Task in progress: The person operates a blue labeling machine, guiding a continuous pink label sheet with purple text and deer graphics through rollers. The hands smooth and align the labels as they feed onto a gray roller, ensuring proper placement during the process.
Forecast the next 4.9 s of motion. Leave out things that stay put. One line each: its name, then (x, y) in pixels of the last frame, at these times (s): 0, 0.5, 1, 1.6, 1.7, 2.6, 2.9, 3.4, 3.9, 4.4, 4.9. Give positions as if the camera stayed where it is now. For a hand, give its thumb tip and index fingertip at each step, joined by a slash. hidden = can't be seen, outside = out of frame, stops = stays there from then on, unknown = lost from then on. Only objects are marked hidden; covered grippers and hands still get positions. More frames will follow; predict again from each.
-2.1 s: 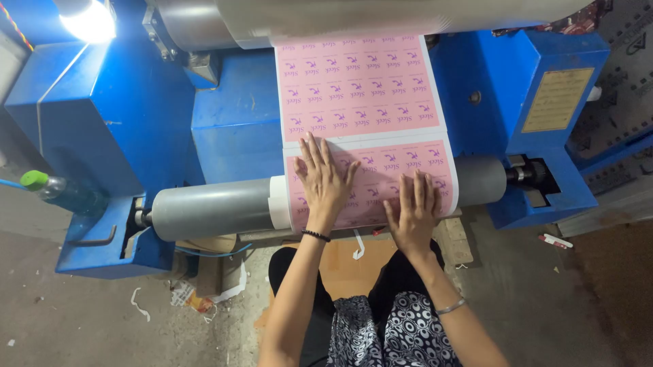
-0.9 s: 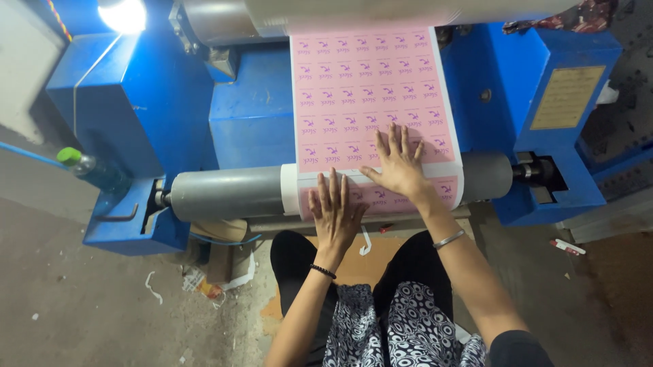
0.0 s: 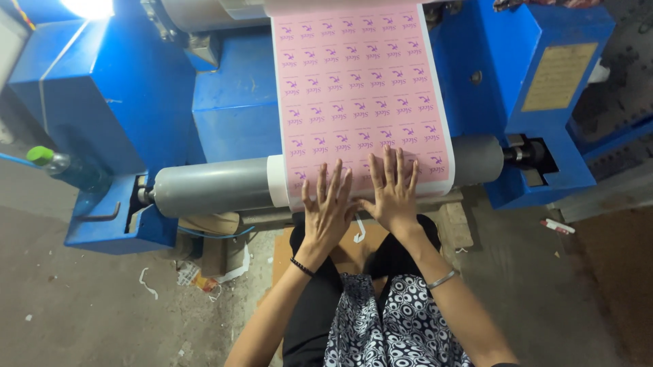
left hand: (360, 204)/(346, 169) (365, 198)/(348, 162) (366, 210)/(352, 182) (363, 229)/(350, 207) (361, 222)/(351, 202) (353, 140)/(322, 116) (353, 150)/(320, 127) (357, 171)/(329, 146) (357, 189)/(333, 164) (356, 211)/(338, 186) (355, 234)/(338, 205)
right hand: (357, 203)/(373, 154) (365, 205)/(378, 175) (376, 216)/(380, 192) (350, 162)/(361, 130) (351, 168)/(363, 137) (356, 201)/(368, 174) (429, 178)/(384, 162) (438, 166)/(383, 147) (443, 115)/(395, 98) (438, 96)/(393, 83) (401, 112)/(428, 94)

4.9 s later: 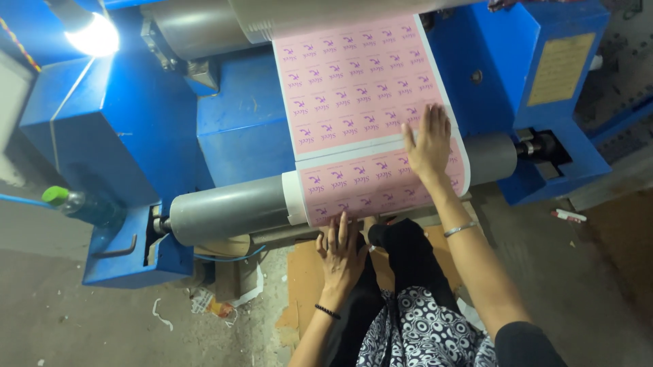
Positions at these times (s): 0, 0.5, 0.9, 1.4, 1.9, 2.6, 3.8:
left hand: (370, 247)/(351, 219) (359, 183)/(326, 160) (348, 134)/(309, 117) (355, 158)/(316, 140) (361, 174)/(324, 155) (364, 205)/(334, 189) (355, 150)/(317, 134)
right hand: (404, 122)/(429, 102) (404, 151)/(422, 129) (411, 169)/(428, 145) (412, 192)/(432, 167) (438, 182)/(446, 164) (382, 143)/(408, 115) (402, 191)/(421, 166)

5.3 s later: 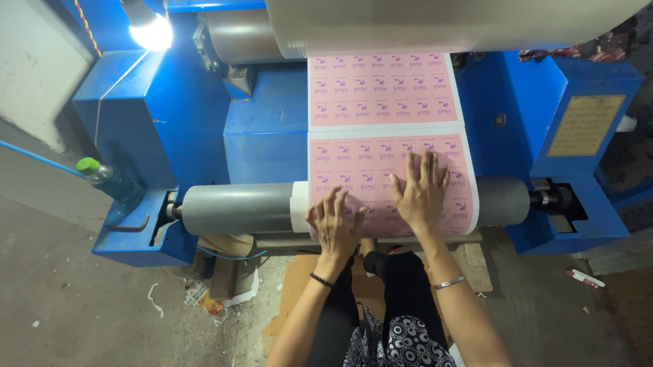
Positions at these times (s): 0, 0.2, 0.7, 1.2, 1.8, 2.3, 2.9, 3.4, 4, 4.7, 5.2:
left hand: (367, 208)/(346, 190) (375, 176)/(349, 154) (371, 166)/(341, 145) (378, 182)/(343, 158) (378, 210)/(347, 185) (373, 235)/(349, 202) (368, 228)/(354, 175) (355, 234)/(363, 164) (354, 231)/(368, 185) (369, 250)/(365, 203) (374, 189)/(359, 132)
right hand: (393, 175)/(411, 151) (393, 182)/(411, 159) (398, 207)/(415, 184) (408, 210)/(423, 189) (391, 190)/(406, 164) (393, 210)/(409, 181) (394, 235)/(412, 205) (395, 252)/(411, 225) (408, 230)/(409, 164) (407, 233)/(401, 170) (398, 240)/(400, 194)

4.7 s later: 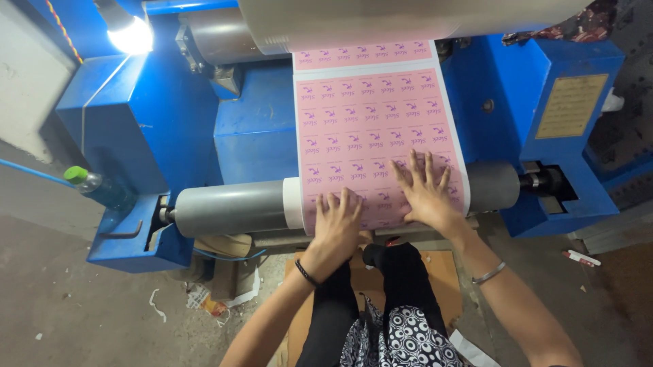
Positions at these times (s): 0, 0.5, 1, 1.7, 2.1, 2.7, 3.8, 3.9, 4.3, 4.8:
left hand: (367, 242)/(360, 196) (369, 182)/(351, 126) (369, 212)/(349, 147) (367, 235)/(361, 178) (368, 252)/(361, 200) (371, 231)/(361, 183) (358, 229)/(372, 186) (346, 222)/(374, 186) (363, 243)/(375, 199) (350, 225)/(353, 155)
right hand: (404, 223)/(394, 161) (395, 231)/(394, 185) (398, 229)/(396, 205) (393, 234)/(374, 173) (396, 214)/(380, 146) (400, 223)/(384, 171) (399, 214)/(386, 145) (400, 218)/(386, 149) (398, 222)/(384, 167) (391, 227)/(384, 188)

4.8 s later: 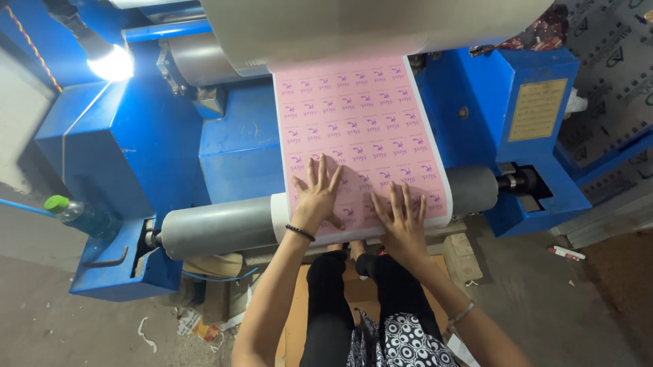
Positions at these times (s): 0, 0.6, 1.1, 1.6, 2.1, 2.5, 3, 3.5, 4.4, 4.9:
left hand: (341, 233)/(340, 164) (337, 231)/(349, 193) (363, 261)/(352, 227) (352, 249)/(343, 190) (363, 270)/(356, 235) (366, 237)/(341, 206) (371, 196)/(340, 171) (368, 252)/(346, 221) (355, 155)/(326, 132) (359, 191)/(326, 169)
right hand: (381, 233)/(372, 194) (378, 237)/(375, 177) (389, 233)/(374, 183) (379, 238)/(378, 221) (382, 199)/(402, 169) (375, 202)/(384, 175) (383, 253)/(393, 228) (370, 180)/(393, 149) (378, 230)/(392, 206) (389, 220)/(398, 203)

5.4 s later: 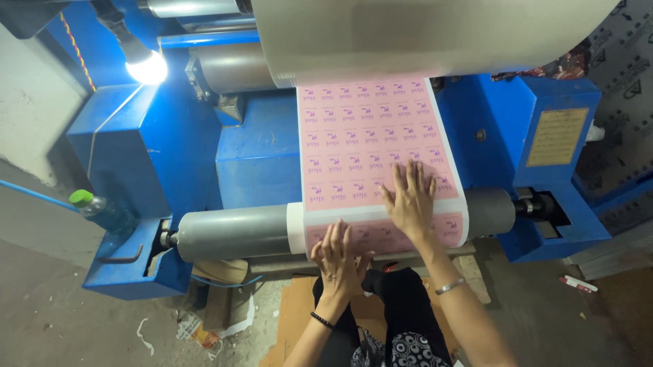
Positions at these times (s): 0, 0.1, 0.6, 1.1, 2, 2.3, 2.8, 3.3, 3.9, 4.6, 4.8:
left hand: (371, 249)/(350, 224) (374, 244)/(348, 220) (370, 187)/(341, 165) (378, 245)/(354, 213) (358, 195)/(320, 169) (367, 235)/(332, 201) (358, 221)/(323, 193) (363, 179)/(327, 156) (347, 197)/(311, 175) (366, 222)/(337, 187) (346, 178)/(311, 155)
right hand: (379, 186)/(396, 162) (382, 193)/(399, 168) (390, 243)/(407, 218) (390, 172)/(410, 143) (410, 228)/(428, 203) (410, 162)/(444, 133) (384, 233)/(405, 191) (375, 185)/(400, 152) (417, 192)/(450, 162) (409, 205)/(431, 170) (425, 169)/(453, 141)

